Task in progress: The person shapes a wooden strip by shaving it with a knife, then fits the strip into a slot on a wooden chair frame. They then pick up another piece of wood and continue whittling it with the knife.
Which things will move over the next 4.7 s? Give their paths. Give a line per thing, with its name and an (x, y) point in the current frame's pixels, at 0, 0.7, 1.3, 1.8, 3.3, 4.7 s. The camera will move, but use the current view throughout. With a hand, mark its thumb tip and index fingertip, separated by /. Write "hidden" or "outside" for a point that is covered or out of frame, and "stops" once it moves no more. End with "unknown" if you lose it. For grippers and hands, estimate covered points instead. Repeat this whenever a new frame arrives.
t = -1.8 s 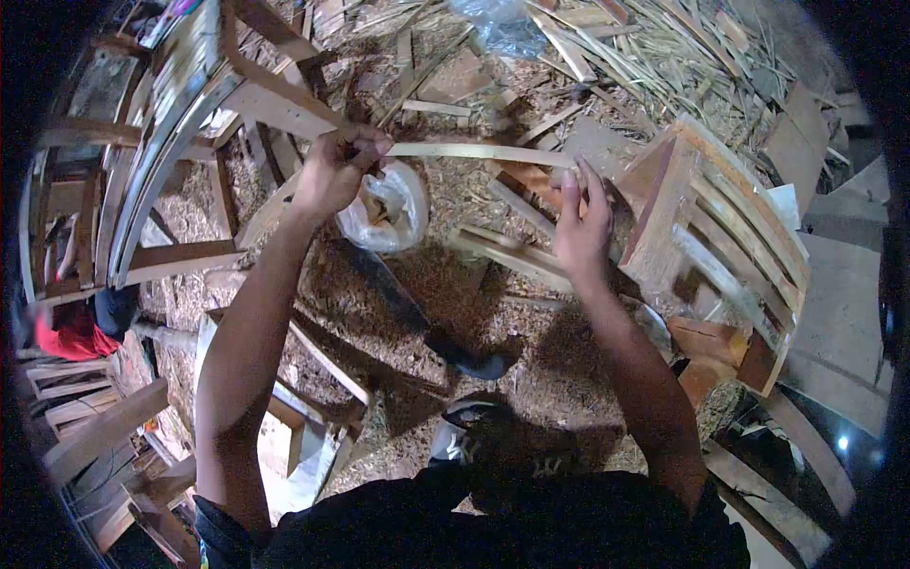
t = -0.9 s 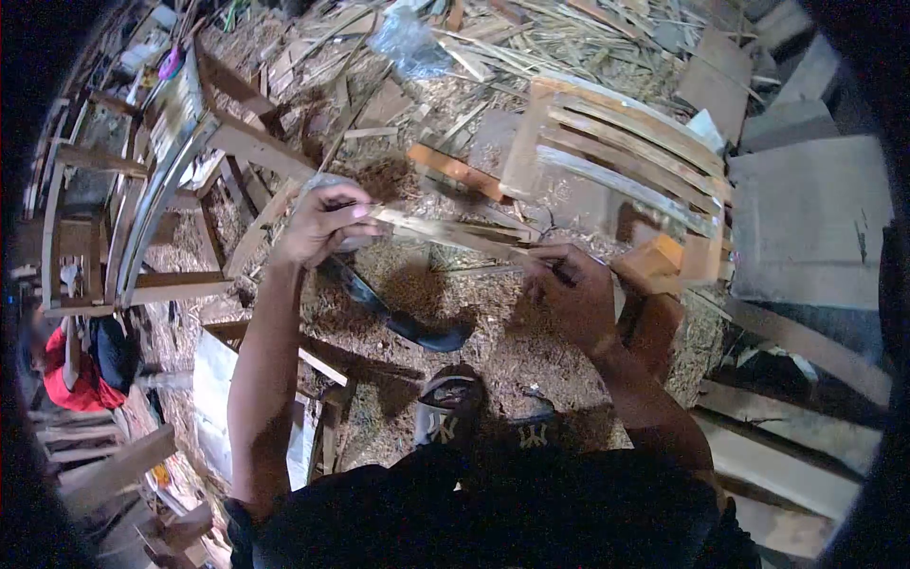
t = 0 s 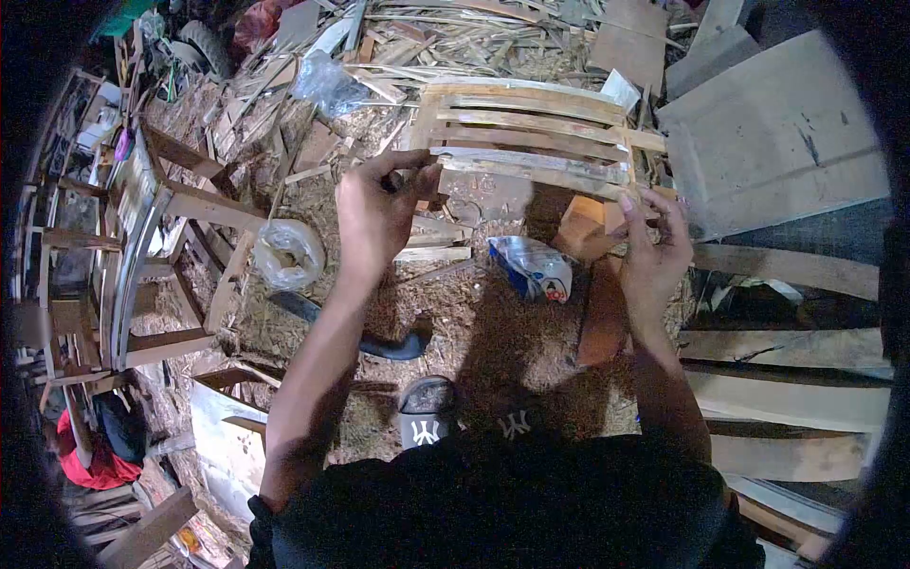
thin pale wooden strip: (532, 174) (533, 176) (533, 181) (531, 179) (253, 295) (187, 510)
left hand: (435, 166)/(425, 156) (422, 176)/(423, 155) (420, 178)/(420, 161) (419, 179)/(419, 161) (174, 328)/(164, 311) (171, 523)/(163, 513)
right hand: (627, 200)/(637, 189) (636, 205)/(637, 190) (635, 208)/(636, 192) (631, 206)/(635, 195) (372, 259)/(373, 237) (361, 353)/(369, 318)

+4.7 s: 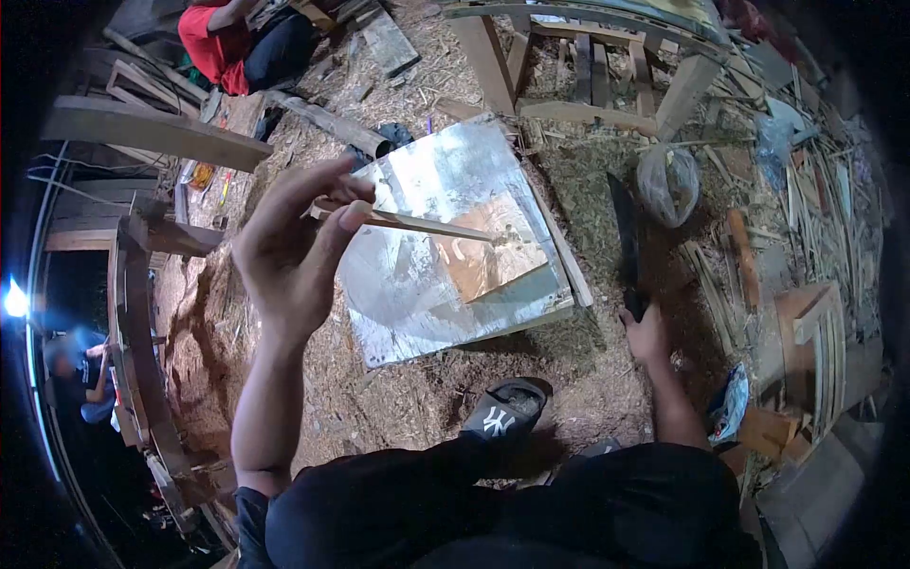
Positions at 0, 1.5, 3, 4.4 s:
thin pale wooden strip: (419, 225) (392, 268) (432, 275) (439, 280)
machete with black handle: (628, 256) (516, 237) (498, 266) (512, 259)
left hand: (353, 197)/(354, 170) (314, 288)/(338, 324) (271, 268)/(350, 316) (278, 267)/(355, 316)
right hand: (624, 305)/(650, 294) (521, 318)/(542, 338) (510, 343)/(522, 365) (514, 353)/(518, 366)

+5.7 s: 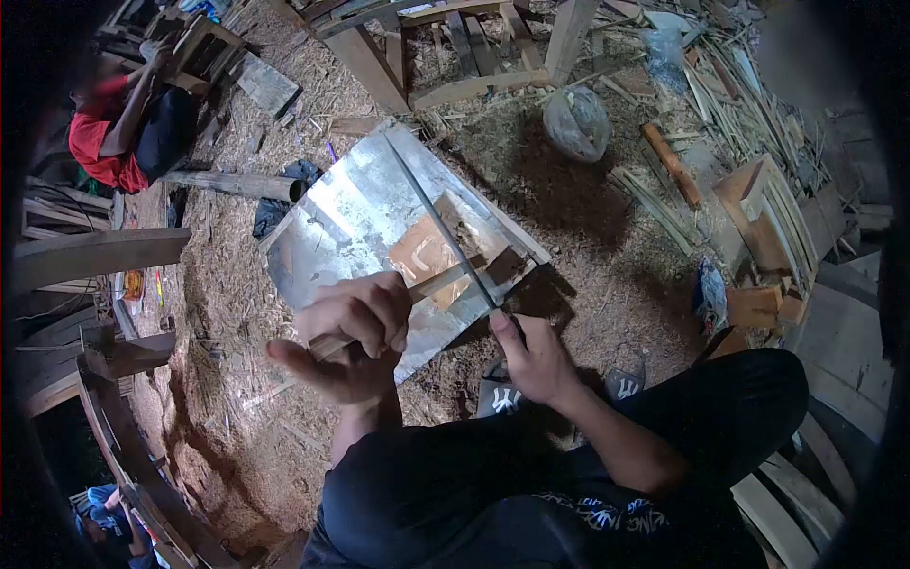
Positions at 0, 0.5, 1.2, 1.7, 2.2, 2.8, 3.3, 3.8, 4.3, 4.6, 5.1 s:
left hand: (246, 371)/(367, 351) (275, 391)/(381, 362) (274, 383)/(368, 352) (277, 385)/(372, 350) (279, 387)/(373, 352) (282, 393)/(379, 355) (279, 388)/(374, 353) (270, 380)/(361, 350) (267, 373)/(357, 350) unknown

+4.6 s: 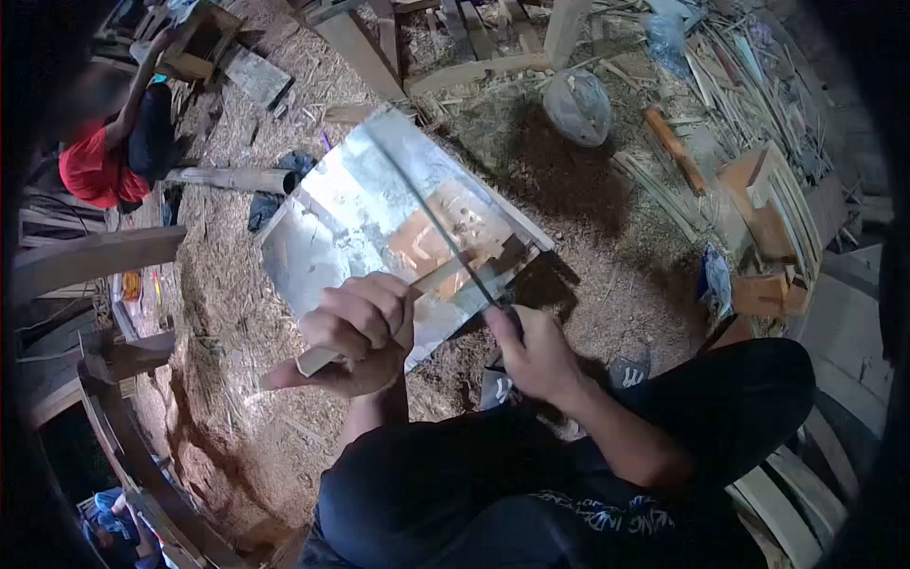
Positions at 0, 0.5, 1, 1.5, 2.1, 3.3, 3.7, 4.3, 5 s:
machete with black handle: (452, 245) (472, 236) (462, 242) (477, 219) (468, 239) (472, 232) (465, 234) (471, 235) (465, 250)
right hand: (503, 311)/(512, 331) (505, 299)/(515, 321) (503, 312)/(513, 334) (510, 318)/(516, 337) (503, 303)/(517, 325) (512, 311)/(521, 329) (509, 332)/(516, 346) (515, 323)/(524, 346) (512, 332)/(523, 346)

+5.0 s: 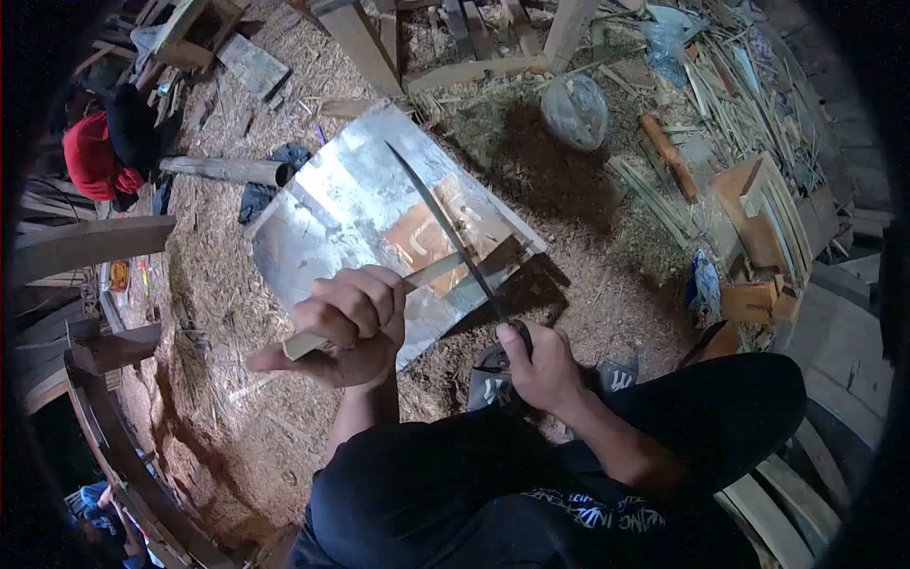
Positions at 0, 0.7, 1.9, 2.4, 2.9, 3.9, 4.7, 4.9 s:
thin pale wooden strip: (415, 280) (418, 282) (389, 284) (400, 295) (401, 283) (412, 289) (395, 276) (396, 274)
machete with black handle: (461, 249) (463, 254) (488, 244) (489, 248) (464, 254) (492, 244) (477, 246) (490, 240)
left hand: (247, 364)/(346, 343) (250, 368)/(346, 340) (232, 342)/(313, 332) (239, 382)/(329, 352) (252, 403)/(351, 366) (256, 368)/(345, 356) (252, 313)/(324, 336) (255, 306)/(319, 331)
right hand: (506, 331)/(515, 346) (508, 326)/(517, 340) (524, 301)/(513, 349) (522, 303)/(513, 353) (501, 325)/(499, 344) (514, 320)/(518, 270) (506, 322)/(502, 274) (511, 316)/(509, 275)

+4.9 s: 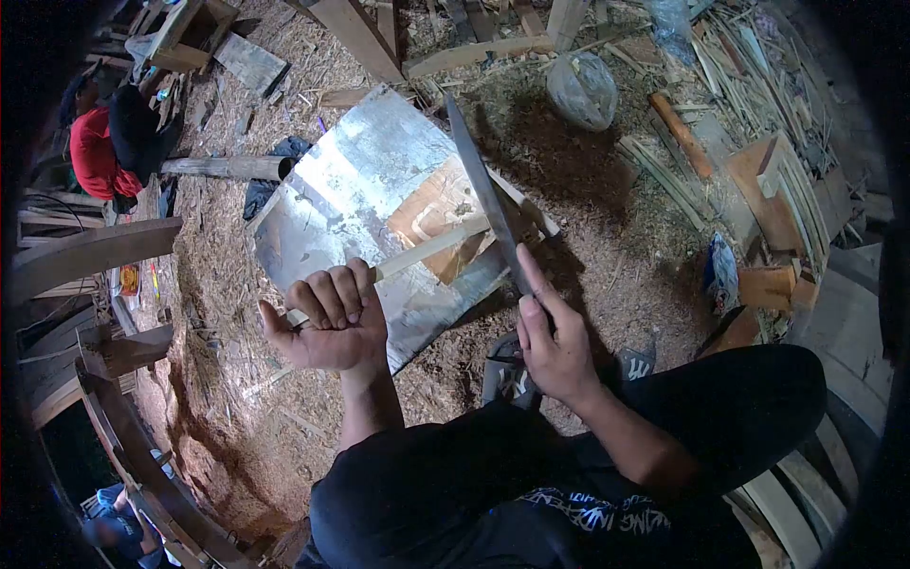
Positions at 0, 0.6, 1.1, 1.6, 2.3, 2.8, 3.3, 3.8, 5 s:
thin pale wooden strip: (397, 263) (428, 289) (433, 286) (409, 289) (409, 287) (403, 286) (416, 295) (417, 298) (395, 280)
machete with black handle: (498, 223) (500, 221) (485, 221) (458, 234) (470, 222) (462, 227) (471, 215) (476, 222) (483, 222)
left hand: (250, 303)/(318, 326) (336, 392)/(351, 369) (336, 399)/(362, 377) (295, 391)/(346, 382) (291, 383)/(347, 377) (285, 375)/(342, 373) (323, 397)/(350, 381) (331, 402)/(351, 384) (240, 357)/(331, 355)
right hand: (522, 304)/(519, 260) (527, 301)/(524, 254) (523, 314)/(521, 260) (509, 323)/(500, 270) (511, 316)/(501, 268) (517, 317)/(508, 268) (519, 323)/(513, 268) (519, 322)/(504, 273) (522, 310)/(517, 261)

